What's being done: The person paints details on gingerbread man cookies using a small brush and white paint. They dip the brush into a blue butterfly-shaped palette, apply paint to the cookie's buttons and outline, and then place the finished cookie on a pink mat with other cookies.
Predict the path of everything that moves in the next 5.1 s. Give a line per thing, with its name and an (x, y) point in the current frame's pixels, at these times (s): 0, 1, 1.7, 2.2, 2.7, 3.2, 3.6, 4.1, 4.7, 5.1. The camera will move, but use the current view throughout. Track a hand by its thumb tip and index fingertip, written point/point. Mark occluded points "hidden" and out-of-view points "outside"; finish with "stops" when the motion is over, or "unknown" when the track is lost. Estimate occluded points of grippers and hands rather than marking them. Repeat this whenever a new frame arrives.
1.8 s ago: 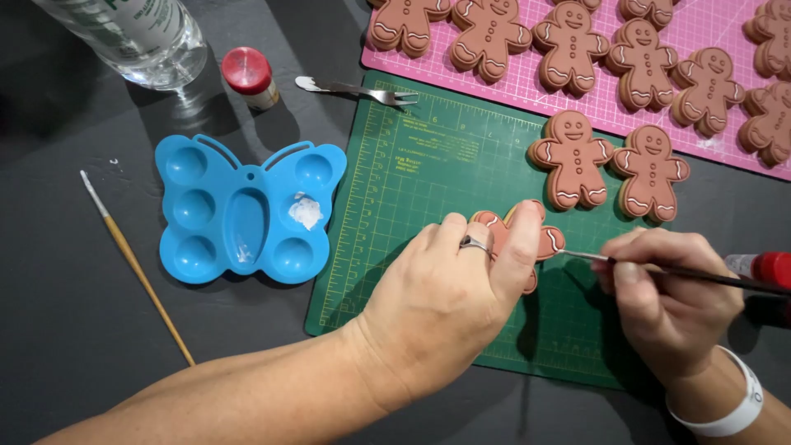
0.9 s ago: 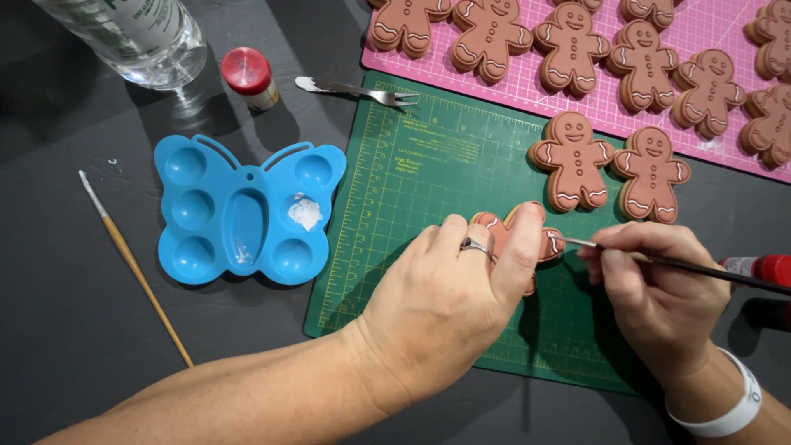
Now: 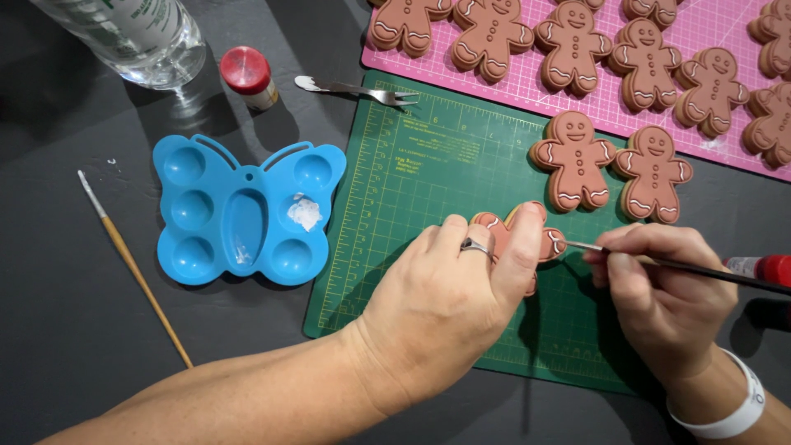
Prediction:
thin black-handled paintbrush: (686, 266) (684, 273) (686, 273) (684, 272) (684, 273) (741, 276) (764, 295) (708, 316) (713, 328) (713, 329)
gingerbread man cookie: (519, 245) (518, 246) (520, 245) (520, 244) (520, 245) (539, 252) (530, 261) stops
left hand: (504, 235)/(528, 211) (514, 236)/(527, 212) (528, 250)/(529, 212) (503, 231)/(529, 211) (519, 241)/(528, 211) (516, 273)/(540, 212) (491, 317)/(521, 209) (488, 253)/(523, 210) (493, 242)/(528, 210) (493, 244)/(528, 209)
right hand: (620, 247)/(620, 248) (621, 257)/(622, 256) (624, 257)/(625, 257) (620, 256)/(619, 254) (627, 259)/(628, 257) (697, 248)/(700, 267) (727, 285)/(713, 278) (636, 280)/(633, 283) (616, 276)/(612, 276) (615, 278)/(609, 277)

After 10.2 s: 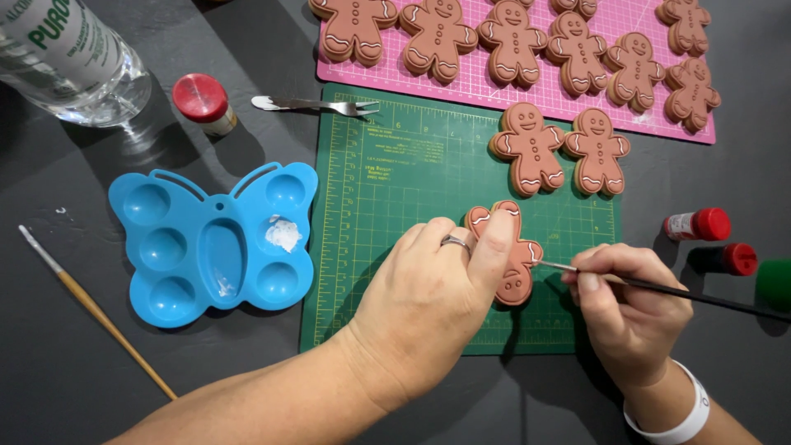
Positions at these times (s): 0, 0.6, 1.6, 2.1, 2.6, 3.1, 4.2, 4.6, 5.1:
thin black-handled paintbrush: (667, 289) (674, 330) (632, 311) (586, 292) outside outside (726, 25) outside (566, 313)
gingerbread man cookie: (509, 252) (516, 266) (522, 276) (532, 302) outside outside outside stops
gingerbread man cookie: (685, 22) (685, 22) (685, 22) (685, 22) (685, 22) hidden (701, 11) (786, 18) (513, 282)
left hand: (476, 252)/(505, 211) (467, 260)/(504, 222) (492, 312)/(505, 224) (514, 335)/(533, 223) (515, 299)/(551, 286) (496, 312)/(493, 322) (573, 365)/(510, 332) (504, 321)/(515, 318) (515, 426)/(503, 439)
right hand: (589, 271)/(588, 269) (630, 256)/(601, 252) (577, 313)/(601, 260) (544, 320)/(559, 267) outside (654, 5)/outside (679, 42)/(753, 24) (782, 42)/outside (514, 322)/(562, 285)

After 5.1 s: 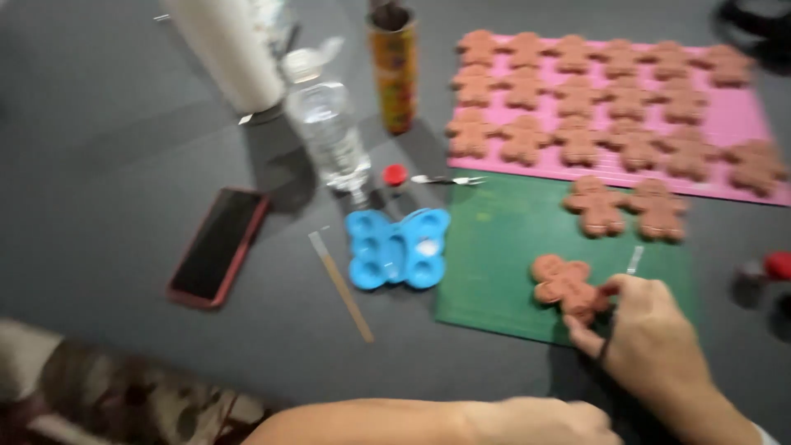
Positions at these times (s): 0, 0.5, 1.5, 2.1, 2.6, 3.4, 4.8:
thin black-handled paintbrush: (614, 315) (581, 228) (489, 223) (492, 225) (487, 233) hidden (678, 249)
gingerbread man cookie: (567, 287) (547, 275) (547, 275) (547, 275) (547, 275) (547, 275) (552, 259)
left hand: (589, 436)/outside (398, 304)/(399, 205) (380, 296)/(377, 200) (381, 297)/(378, 202) (378, 296)/(378, 203) (458, 323)/(445, 233) (543, 303)/(539, 217)
right hand: (573, 322)/(608, 292) (574, 220)/(551, 217) (440, 231)/(444, 232) stops

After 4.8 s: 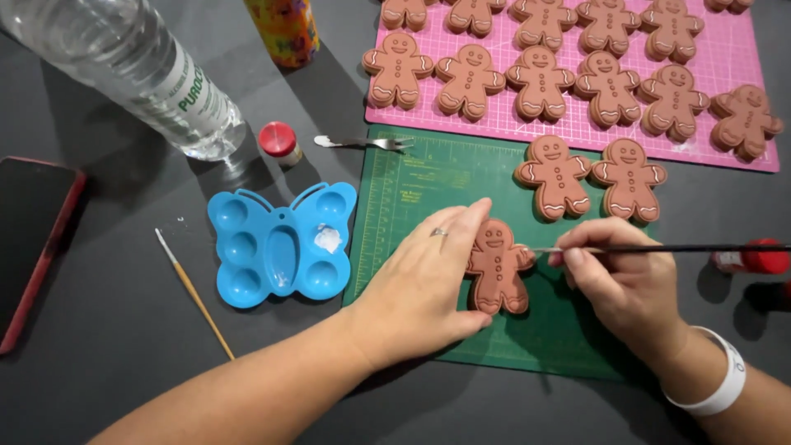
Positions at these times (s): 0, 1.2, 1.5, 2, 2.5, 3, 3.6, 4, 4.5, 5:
thin black-handled paintbrush: (661, 248) (650, 244) (652, 242) (649, 242) (648, 241) (645, 241) (645, 242) (644, 244) stops

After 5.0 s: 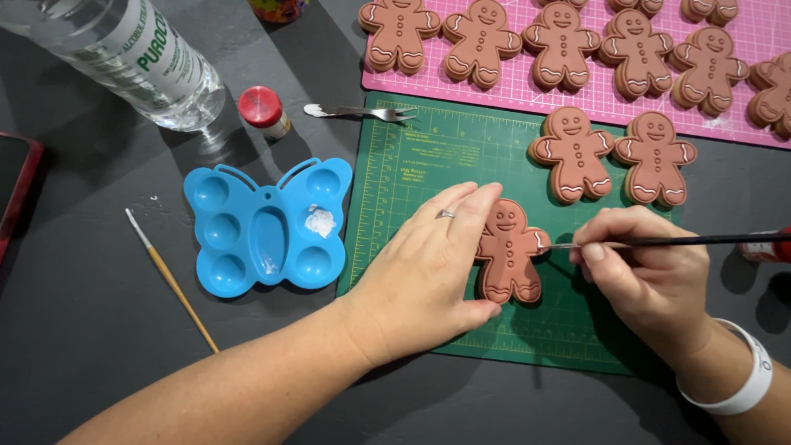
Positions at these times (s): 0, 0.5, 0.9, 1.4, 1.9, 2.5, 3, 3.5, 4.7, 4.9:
thin black-handled paintbrush: (667, 241) (666, 241) (667, 242) (687, 244) (700, 255) (716, 269) (701, 266) (697, 266) stops
right hand: (591, 241)/(585, 243) (592, 241)/(587, 243) (594, 243)/(586, 247) (636, 234)/(630, 233) unknown

